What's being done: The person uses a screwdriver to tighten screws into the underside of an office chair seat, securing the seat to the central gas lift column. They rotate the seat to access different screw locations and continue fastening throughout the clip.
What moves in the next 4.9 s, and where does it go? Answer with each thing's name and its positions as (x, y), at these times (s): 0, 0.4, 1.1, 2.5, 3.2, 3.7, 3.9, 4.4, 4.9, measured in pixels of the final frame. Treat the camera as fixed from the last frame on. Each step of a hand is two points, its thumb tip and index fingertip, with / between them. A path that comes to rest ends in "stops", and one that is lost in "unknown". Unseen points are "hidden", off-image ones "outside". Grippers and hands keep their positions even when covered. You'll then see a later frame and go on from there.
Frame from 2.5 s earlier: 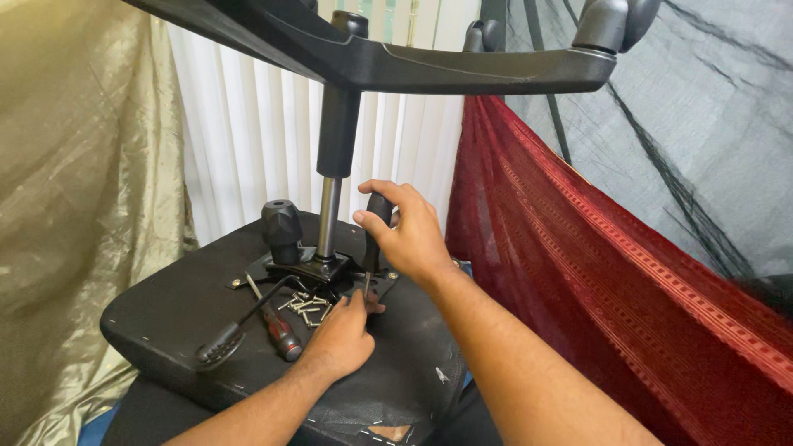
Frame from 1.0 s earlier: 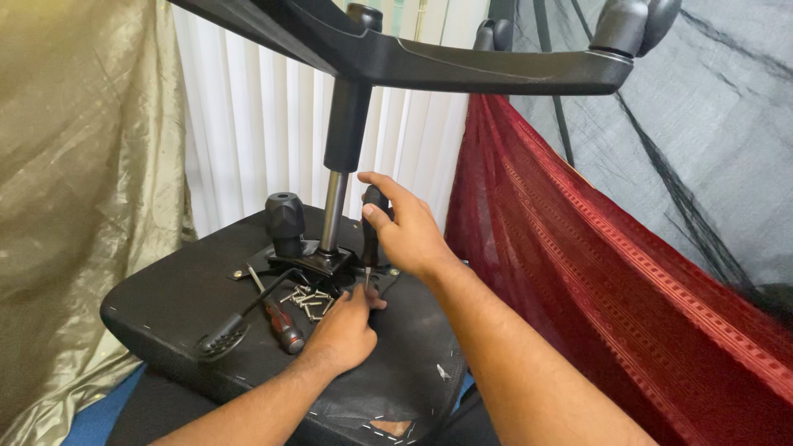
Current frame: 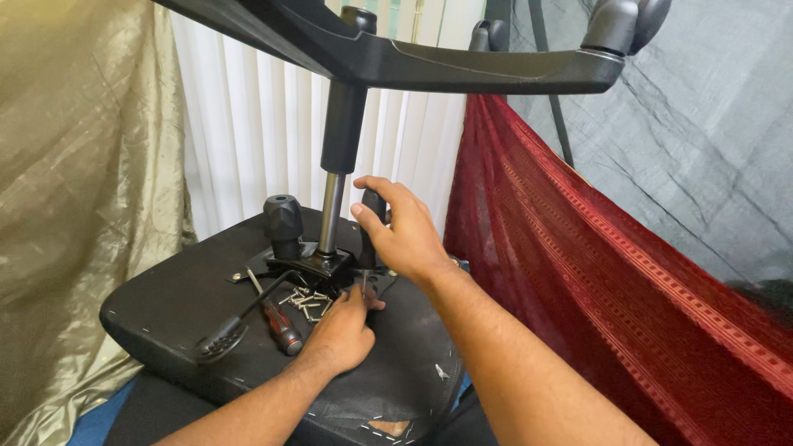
right hand: (358, 210)/(358, 181) (354, 216)/(355, 184) (359, 206)/(358, 177) (357, 209)/(364, 186) (352, 207)/(342, 185) (369, 214)/(376, 188) (374, 224)/(374, 180) (368, 223)/(368, 176) (366, 219)/(365, 177)

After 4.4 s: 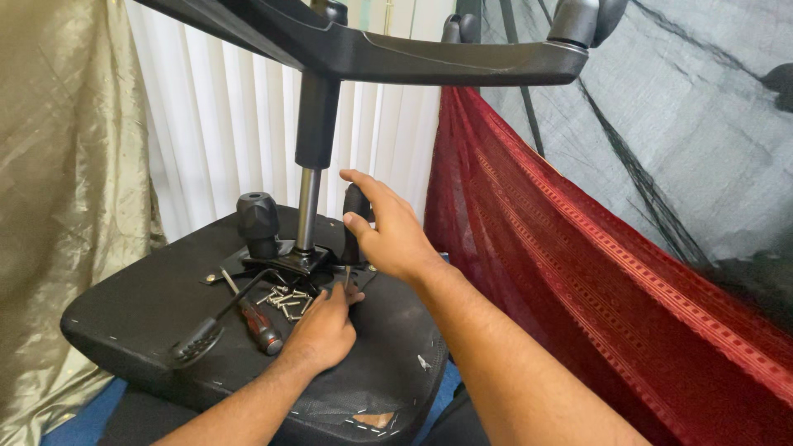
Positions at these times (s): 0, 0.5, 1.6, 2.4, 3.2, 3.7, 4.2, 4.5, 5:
right hand: (344, 216)/(343, 170) (343, 213)/(341, 170) (326, 212)/(319, 171) (332, 208)/(336, 181) (325, 205)/(322, 171) (323, 205)/(323, 174) (333, 213)/(340, 182) (339, 203)/(334, 170) (351, 212)/(345, 181)

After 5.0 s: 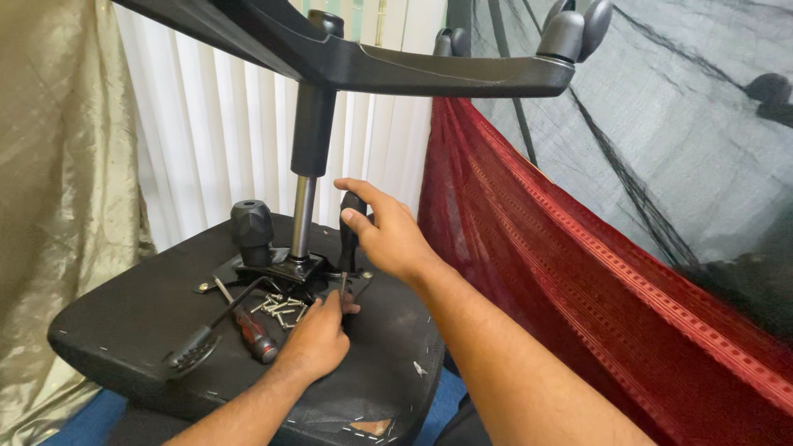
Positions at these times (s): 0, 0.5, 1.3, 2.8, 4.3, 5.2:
black-handled screwdriver: (348, 248) (342, 247) (344, 249) (344, 250) (455, 354) (460, 350)
left hand: (331, 329)/(346, 299) (331, 329)/(342, 300) (329, 333)/(342, 304) (329, 335)/(340, 302) (260, 272)/(281, 253) (207, 324)/(224, 304)
right hand: (347, 217)/(341, 187) (339, 212)/(332, 182) (333, 212)/(345, 191) (326, 223)/(342, 193) (421, 321)/(434, 323) (426, 320)/(442, 318)

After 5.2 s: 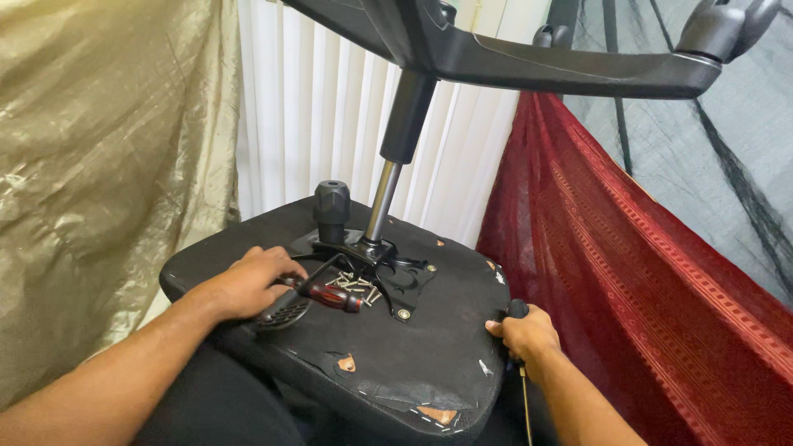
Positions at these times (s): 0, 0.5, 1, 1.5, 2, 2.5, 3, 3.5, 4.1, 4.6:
black-handled screwdriver: (522, 362) (523, 366) (521, 392) (521, 355) (522, 322) (526, 324) (550, 317) (544, 325) (527, 292) (544, 305)
red-handled screwdriver: (316, 291) (219, 249) (228, 258) (226, 254) (228, 260) (237, 267) (246, 273) (240, 268) stops
small silver screw: hidden hidden hidden hidden hidden hidden hidden hidden (311, 286) (478, 359)
left hand: (288, 292)/(304, 277) (215, 258)/(214, 250) (253, 242)/(215, 252) (241, 242)/(204, 260) (241, 249)/(208, 272) (253, 254)/(213, 271) (264, 256)/(223, 249) (339, 297)/(336, 286) (316, 293)/(307, 289) (478, 369)/(483, 360)
right hand: (489, 325)/(505, 325) (490, 330)/(512, 331) (484, 324)/(491, 344) (485, 314)/(469, 323) (489, 312)/(495, 312) (496, 310)/(499, 318) (526, 303)/(557, 318) (540, 261)/(546, 268) (534, 217)/(532, 224) (550, 224)/(544, 229)

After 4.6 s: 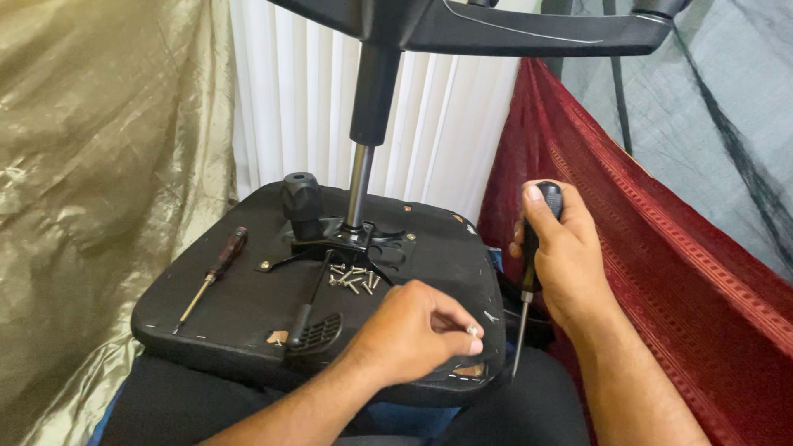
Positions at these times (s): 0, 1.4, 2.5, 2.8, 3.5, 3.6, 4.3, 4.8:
black-handled screwdriver: (530, 270) (520, 273) (526, 285) (516, 278) (510, 274) (509, 276) (515, 275) (517, 277)
small silver screw: (472, 332) (472, 367) hidden hidden hidden hidden hidden hidden
left hand: (474, 343)/(477, 332) (474, 377)/(482, 364) (474, 371)/(473, 353) (467, 366)/(476, 345) (472, 369)/(477, 340) (474, 371)/(476, 343) (473, 368)/(470, 351) (468, 360)/(461, 357)
right hand: (530, 190)/(523, 195) (520, 202)/(512, 196) (528, 211)/(517, 205) (525, 212)/(517, 200) (521, 218)/(519, 201) (518, 219)/(519, 204) (523, 219)/(533, 195) (530, 233)/(544, 196)

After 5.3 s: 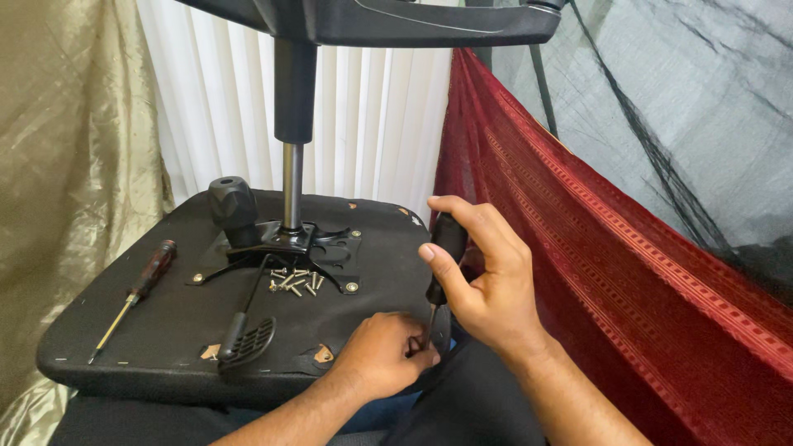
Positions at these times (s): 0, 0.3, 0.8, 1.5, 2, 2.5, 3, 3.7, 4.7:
black-handled screwdriver: (437, 285) (439, 280) (452, 273) (449, 271) (452, 273) (461, 275) (468, 272) (464, 275) (449, 268)
right hand: (424, 248)/(435, 202) (432, 241)/(437, 195) (455, 234)/(459, 191) (456, 227)/(458, 183) (449, 230)/(455, 192) (461, 229)/(466, 193) (470, 232)/(481, 195) (468, 225)/(478, 198) (452, 216)/(445, 185)

